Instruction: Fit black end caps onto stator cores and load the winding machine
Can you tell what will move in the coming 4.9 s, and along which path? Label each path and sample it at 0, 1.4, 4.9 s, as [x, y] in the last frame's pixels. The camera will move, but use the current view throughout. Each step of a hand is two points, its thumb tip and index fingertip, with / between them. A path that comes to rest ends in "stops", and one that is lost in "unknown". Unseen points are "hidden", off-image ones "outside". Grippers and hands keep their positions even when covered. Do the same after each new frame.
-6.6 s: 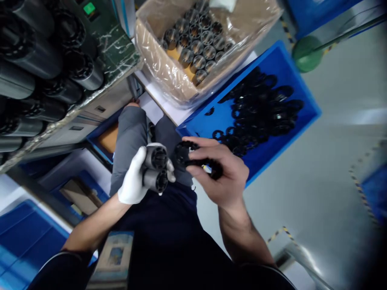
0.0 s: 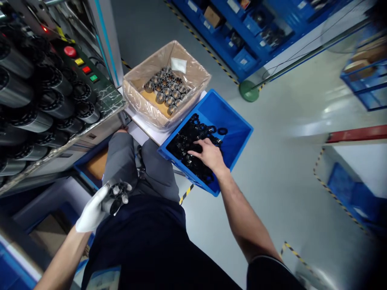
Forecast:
pair of metal stator cores: [115, 198] [144, 180] hidden
left hand: [112, 185]/[120, 193] [134, 165]/[150, 161] unknown
right hand: [189, 150]/[194, 145] [157, 182]/[167, 179] [182, 149]/[181, 138]

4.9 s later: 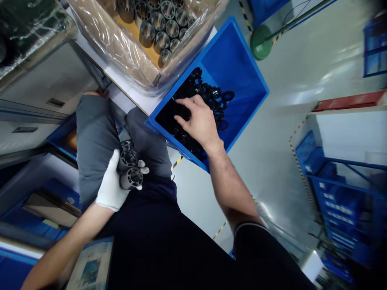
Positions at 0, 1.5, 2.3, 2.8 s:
pair of metal stator cores: hidden [106, 169] [107, 169] [94, 156]
black plastic end cap: hidden [109, 162] [116, 161] [96, 141]
right hand: [176, 119]/[175, 104] [119, 174]/[100, 156] [125, 169]/[105, 159] [126, 181]/[124, 163]

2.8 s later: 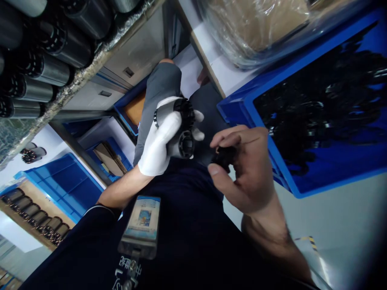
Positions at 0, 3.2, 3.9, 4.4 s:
right hand: [201, 165]/[213, 146] [292, 86]/[298, 73] outside unknown

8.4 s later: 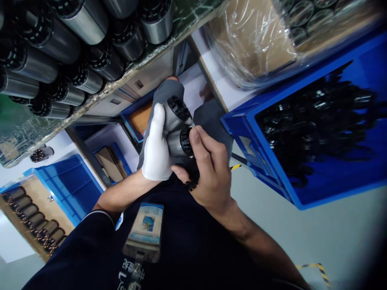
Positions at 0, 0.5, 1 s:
black plastic end caps: [189, 157] [204, 177] hidden
right hand: [174, 162]/[195, 127] [188, 162]/[201, 133] [284, 135]/[274, 130]

